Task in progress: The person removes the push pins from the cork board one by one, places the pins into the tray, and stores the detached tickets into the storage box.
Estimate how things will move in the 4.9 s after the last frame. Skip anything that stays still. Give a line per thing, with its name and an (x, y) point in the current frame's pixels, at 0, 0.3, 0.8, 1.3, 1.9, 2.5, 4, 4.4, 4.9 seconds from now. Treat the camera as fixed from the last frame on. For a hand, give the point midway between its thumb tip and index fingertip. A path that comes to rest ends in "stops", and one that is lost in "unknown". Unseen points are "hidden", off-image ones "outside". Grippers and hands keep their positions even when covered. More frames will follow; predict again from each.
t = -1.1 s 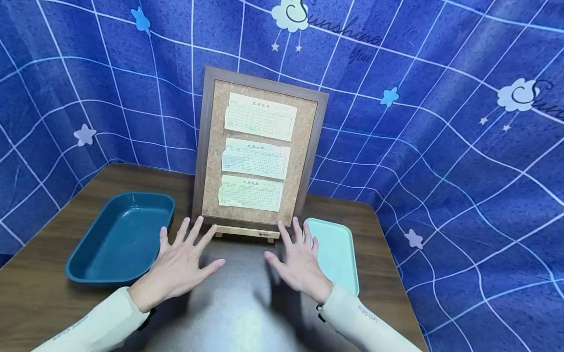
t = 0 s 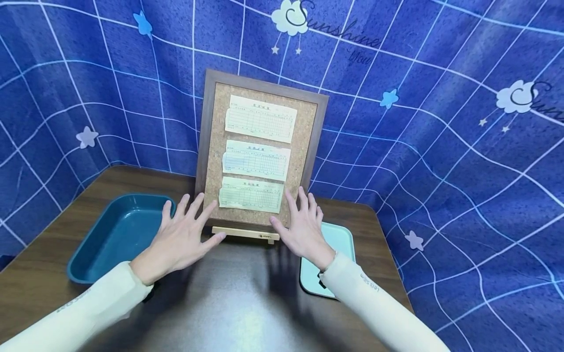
left hand: (215, 217) (217, 205) (220, 185) (215, 163) (210, 141) (211, 131) (222, 120) stops
right hand: (272, 203) (273, 192) (271, 175) (267, 156) (270, 137) (261, 114) (255, 105) (256, 106) (258, 110)

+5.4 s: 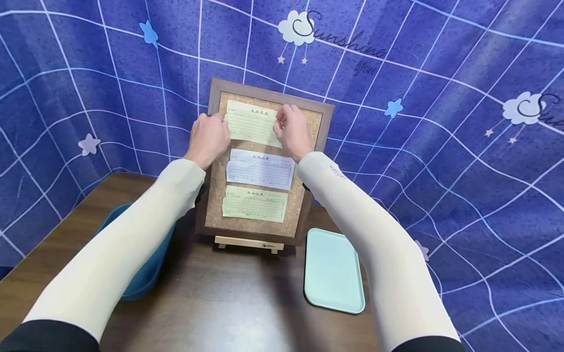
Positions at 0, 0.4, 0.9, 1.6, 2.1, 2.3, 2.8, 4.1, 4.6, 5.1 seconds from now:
pale yellow paper ticket: (258, 124) (244, 122) (224, 117) (190, 130) (157, 136) (149, 144) (127, 188) (155, 233) (149, 244) (147, 252)
small clear push pin: hidden hidden hidden hidden hidden hidden hidden (324, 246) (324, 258) (326, 262)
left hand: (218, 124) (201, 122) (178, 119) (141, 128) (103, 133) (94, 141) (85, 173) (128, 230) (129, 253) (127, 266)
right hand: (272, 121) (284, 129) (299, 139) (314, 155) (326, 170) (330, 177) (333, 202) (320, 247) (319, 258) (320, 259)

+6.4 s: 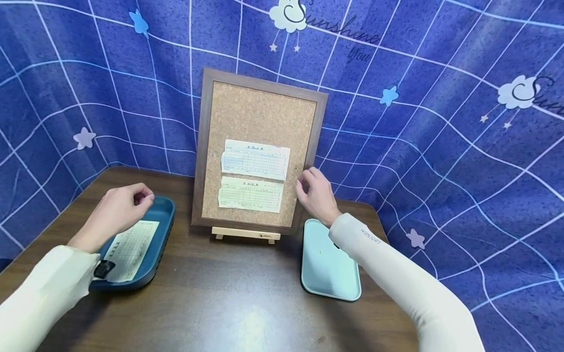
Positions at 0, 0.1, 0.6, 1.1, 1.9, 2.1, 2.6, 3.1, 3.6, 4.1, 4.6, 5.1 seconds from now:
pale blue paper ticket: (256, 159) (256, 159) (256, 159) (256, 159) (256, 159) (251, 160) (249, 160) (248, 160) (249, 159) (248, 157) (237, 155) (216, 153)
left hand: (146, 198) (149, 196) (178, 179) (199, 166) (214, 160) (216, 159) (216, 157) (216, 158) (216, 158) (209, 155) (194, 153) (172, 154)
right hand: (293, 183) (289, 180) (273, 168) (260, 158) (249, 150) (248, 150) (247, 149) (246, 149) (248, 151) (256, 152) (267, 159) (284, 165)

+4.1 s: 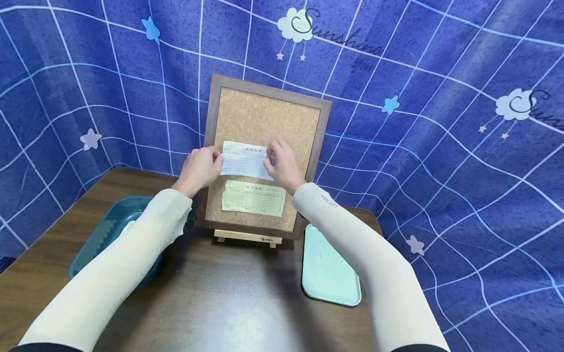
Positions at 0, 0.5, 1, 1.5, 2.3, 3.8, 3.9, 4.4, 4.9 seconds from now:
pale blue paper ticket: (252, 160) (242, 159) (223, 157) (207, 159) (167, 170) (142, 231) (144, 232) (145, 234) (152, 236)
small clear push pin: hidden hidden hidden hidden hidden (321, 233) (320, 236) (318, 246) (318, 249)
left hand: (215, 158) (201, 156) (180, 156) (161, 159) (118, 175) (95, 236) (98, 237) (102, 248) (115, 258)
right hand: (261, 156) (272, 163) (288, 170) (304, 177) (319, 199) (315, 231) (315, 234) (313, 246) (312, 251)

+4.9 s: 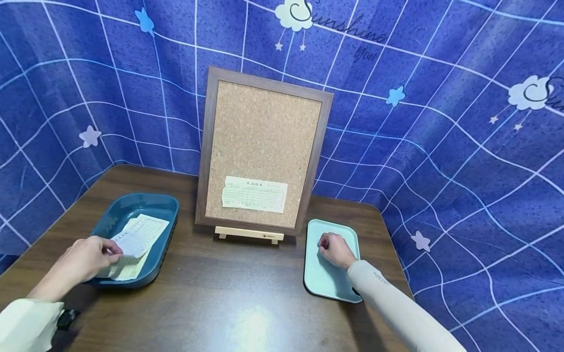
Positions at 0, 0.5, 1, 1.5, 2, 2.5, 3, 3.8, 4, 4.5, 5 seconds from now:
left hand: (115, 256) (128, 245) (150, 217) (181, 205) (203, 195) (212, 193) (218, 190) stops
right hand: (315, 248) (318, 228) (313, 210) (294, 204) (279, 195) (262, 191) (250, 185) stops

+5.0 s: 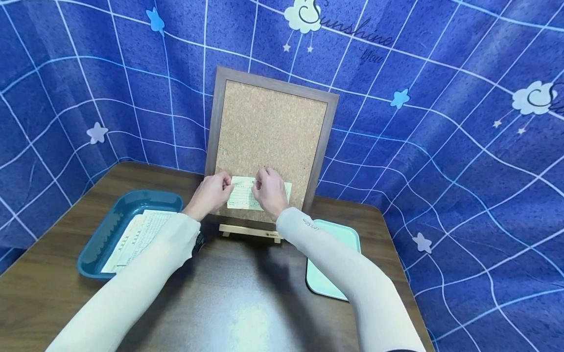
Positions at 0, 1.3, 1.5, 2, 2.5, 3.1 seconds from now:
pale green paper ticket: (252, 194) (239, 190) (233, 192) (213, 197) (180, 201) (146, 218)
small clear push pin: hidden (273, 194) (277, 196) (290, 207) (303, 224) (318, 233)
left hand: (225, 186) (202, 182) (194, 185) (174, 191) (137, 196) (101, 216)
right hand: (251, 184) (267, 193) (273, 194) (287, 206) (300, 221) (313, 233)

